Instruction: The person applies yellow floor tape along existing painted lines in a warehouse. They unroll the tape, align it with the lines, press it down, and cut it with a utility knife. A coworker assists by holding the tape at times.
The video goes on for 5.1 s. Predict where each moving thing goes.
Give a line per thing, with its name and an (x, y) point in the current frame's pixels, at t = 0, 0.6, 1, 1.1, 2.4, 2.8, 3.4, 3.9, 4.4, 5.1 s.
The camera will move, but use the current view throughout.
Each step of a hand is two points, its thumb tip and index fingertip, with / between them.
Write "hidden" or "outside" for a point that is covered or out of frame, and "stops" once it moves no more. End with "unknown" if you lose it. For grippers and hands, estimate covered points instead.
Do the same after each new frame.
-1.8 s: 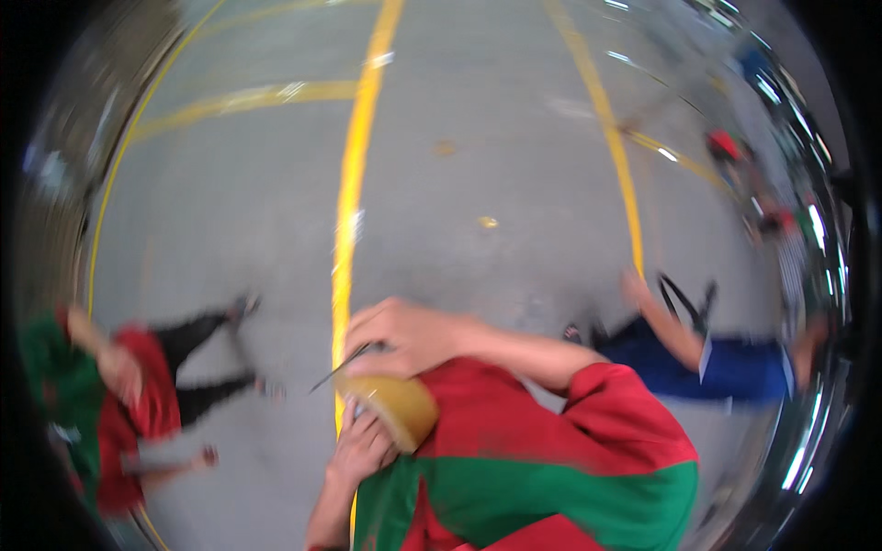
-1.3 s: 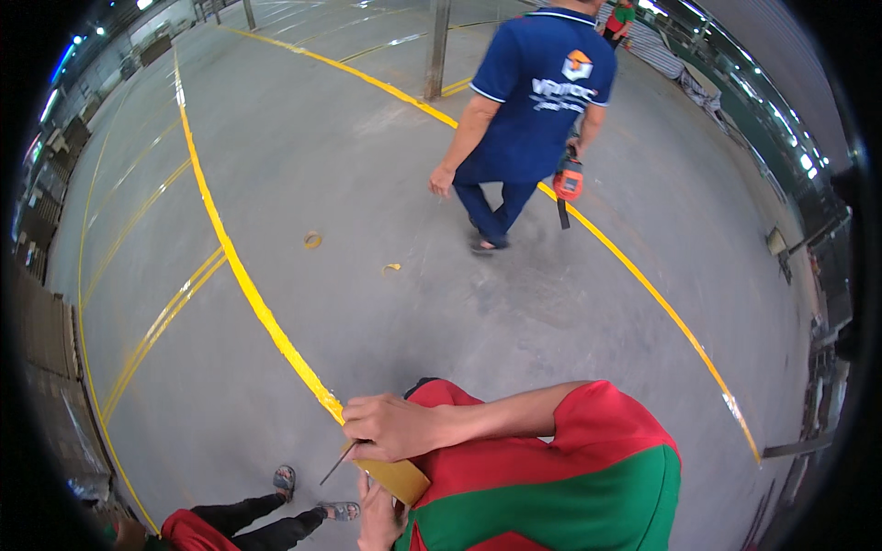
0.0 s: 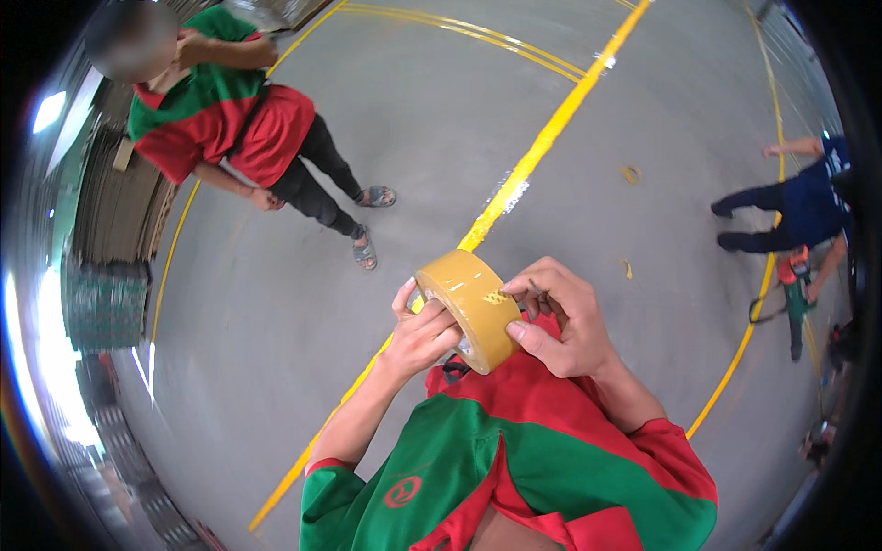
roll of yellow tape: (467, 311) (460, 323) (470, 328) (467, 326) (468, 330) (462, 330) (435, 422) outside outside outside
thin metal blade tool: (531, 295) (465, 322) (458, 306) (456, 306) (481, 279) (476, 279) (399, 358) hidden hidden outside
left hand: (463, 323)/(462, 323) (452, 335)/(449, 347) (467, 352)/(471, 348) (466, 352)/(471, 348) (471, 352)/(471, 352) (474, 350)/(471, 345) (462, 439)/(454, 435) outside outside outside
right hand: (520, 329)/(511, 294) (478, 329)/(466, 303) (462, 305)/(457, 294) (461, 302)/(455, 292) (457, 293)/(465, 285) (451, 288)/(452, 284) (411, 391)/(394, 388) outside outside outside

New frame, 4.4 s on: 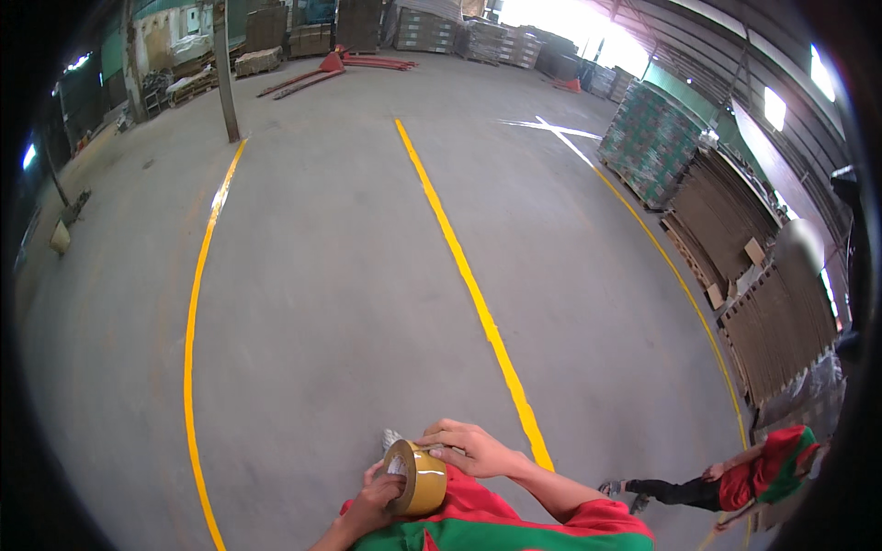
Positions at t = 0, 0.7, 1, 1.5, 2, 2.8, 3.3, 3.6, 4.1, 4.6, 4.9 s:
roll of yellow tape: (413, 478) (313, 235) (307, 191) (337, 138) (343, 123) (330, 157) (344, 182) (371, 206) (419, 236) (412, 237) (404, 239)
thin metal blade tool: hidden (335, 203) (332, 173) (356, 125) (363, 113) (352, 143) (336, 194) (388, 230) (529, 331) (579, 337) (589, 304)
left hand: (407, 504)/(404, 495) (302, 261)/(300, 256) (294, 207)/(296, 202) (322, 153)/(329, 146) (328, 133)/(338, 127) (325, 149)/(331, 157) (336, 181)/(341, 194) (362, 209)/(365, 220) (418, 244)/(418, 246) (422, 246)/(424, 249) (415, 247)/(427, 259)
right hand: (435, 453)/(419, 442) (330, 207)/(330, 207) (325, 175)/(326, 177) (354, 127)/(356, 123) (358, 116)/(365, 113) (327, 155)/(330, 157) (318, 192)/(318, 197) (278, 228)/(266, 236) (504, 330)/(506, 339) (561, 342)/(564, 349) (581, 354)/(599, 368)

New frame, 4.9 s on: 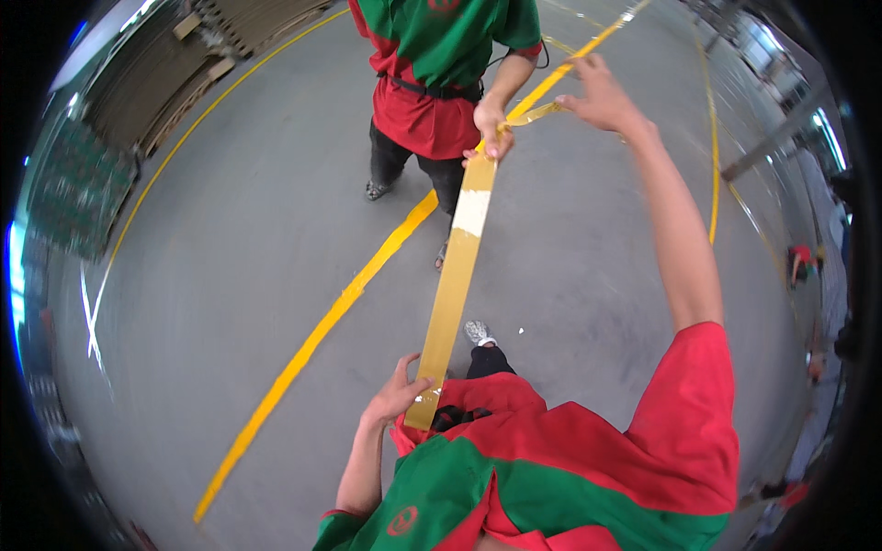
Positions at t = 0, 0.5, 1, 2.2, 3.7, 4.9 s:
roll of yellow tape: (423, 404) (427, 268) (414, 205) (405, 264) (480, 285) (371, 104)
thin metal blade tool: (520, 76) (412, 83) hidden (552, 299) (493, 183) hidden
left hand: (431, 380)/(416, 360) (419, 237)/(417, 237) (403, 165)/(406, 170) (402, 247)/(402, 249) (489, 262)/(474, 253) (369, 84)/(368, 86)
right hand: (566, 85)/(570, 69) (403, 90)/(392, 105) outside (548, 287)/(546, 287) (500, 191)/(505, 185) (363, 41)/(357, 38)

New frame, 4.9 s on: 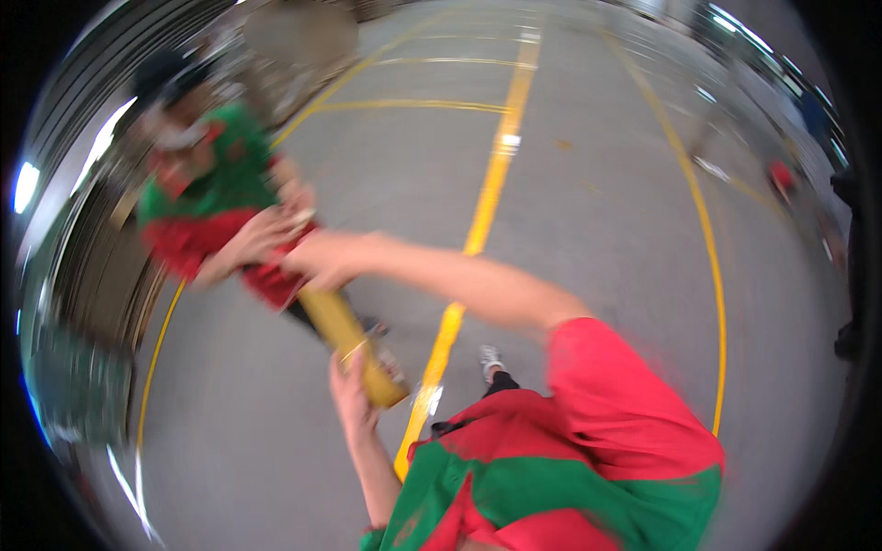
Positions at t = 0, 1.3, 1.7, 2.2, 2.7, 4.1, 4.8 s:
roll of yellow tape: (372, 375) (384, 384) (385, 373) (391, 370) (386, 366) (308, 326) (282, 274)
thin metal blade tool: hidden (299, 301) (332, 297) (371, 293) (391, 332) (332, 316) (296, 260)
left hand: (358, 353)/(354, 343) (356, 360)/(354, 351) (365, 350)/(361, 342) (354, 344)/(360, 340) (345, 342)/(364, 343) (280, 297)/(293, 307) (279, 264)/(278, 295)
right hand: (317, 285)/(306, 276) (324, 298)/(321, 290) (330, 292)/(328, 272) (385, 298)/(368, 290) (385, 355)/(372, 330) (341, 319)/(335, 317) (302, 271)/(289, 265)

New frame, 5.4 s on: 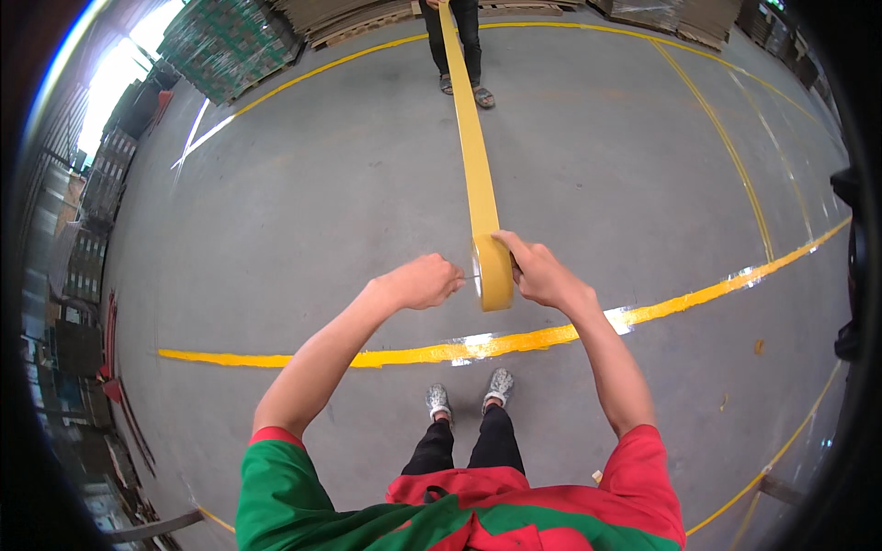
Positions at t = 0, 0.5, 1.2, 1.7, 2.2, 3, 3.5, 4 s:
roll of yellow tape: (492, 273) (524, 336) (610, 433) (712, 419) (759, 347) (736, 394) (711, 382) (686, 357)
thin metal blade tool: (473, 277) (500, 345) (644, 406) (702, 427) (753, 354) hidden hidden (682, 363)
left hand: (459, 283)/(446, 289) (485, 345)/(477, 346) (578, 438)/(567, 438) (695, 430)/(686, 430) (750, 357)/(743, 362) (732, 409)/(725, 415) (712, 393)/(705, 397) (681, 342)/(671, 341)
right hand: (518, 270)/(498, 237) (555, 350)/(542, 307) (617, 458)/(640, 416) (710, 436)/(718, 418) (758, 367)/(760, 354) (746, 405)/(740, 396) (719, 391)/(715, 385) (691, 360)/(691, 360)

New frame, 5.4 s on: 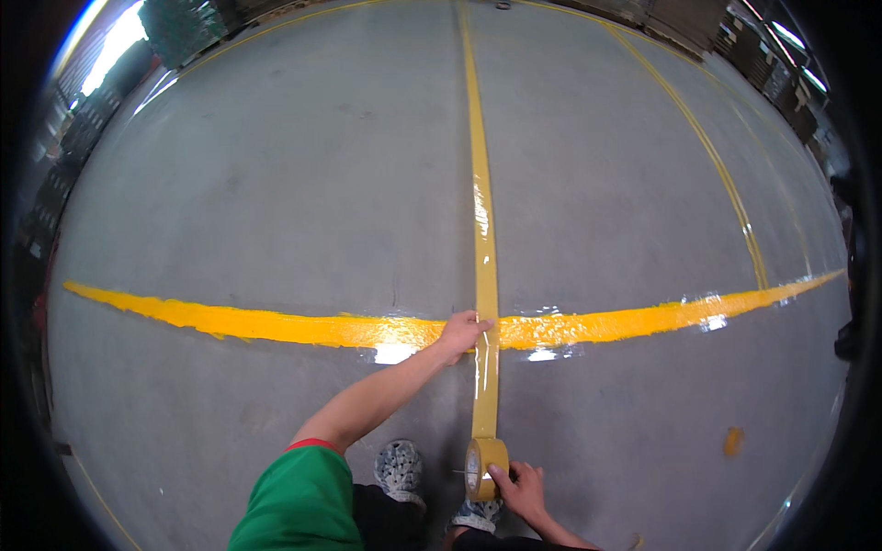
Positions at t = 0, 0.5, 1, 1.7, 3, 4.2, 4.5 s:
left hand: (492, 320)/(491, 322) (486, 332)/(485, 334) (480, 328)/(479, 332) (481, 346)/(478, 353) (478, 346)/(475, 353) (484, 347)/(480, 354) (476, 362)/(467, 368)

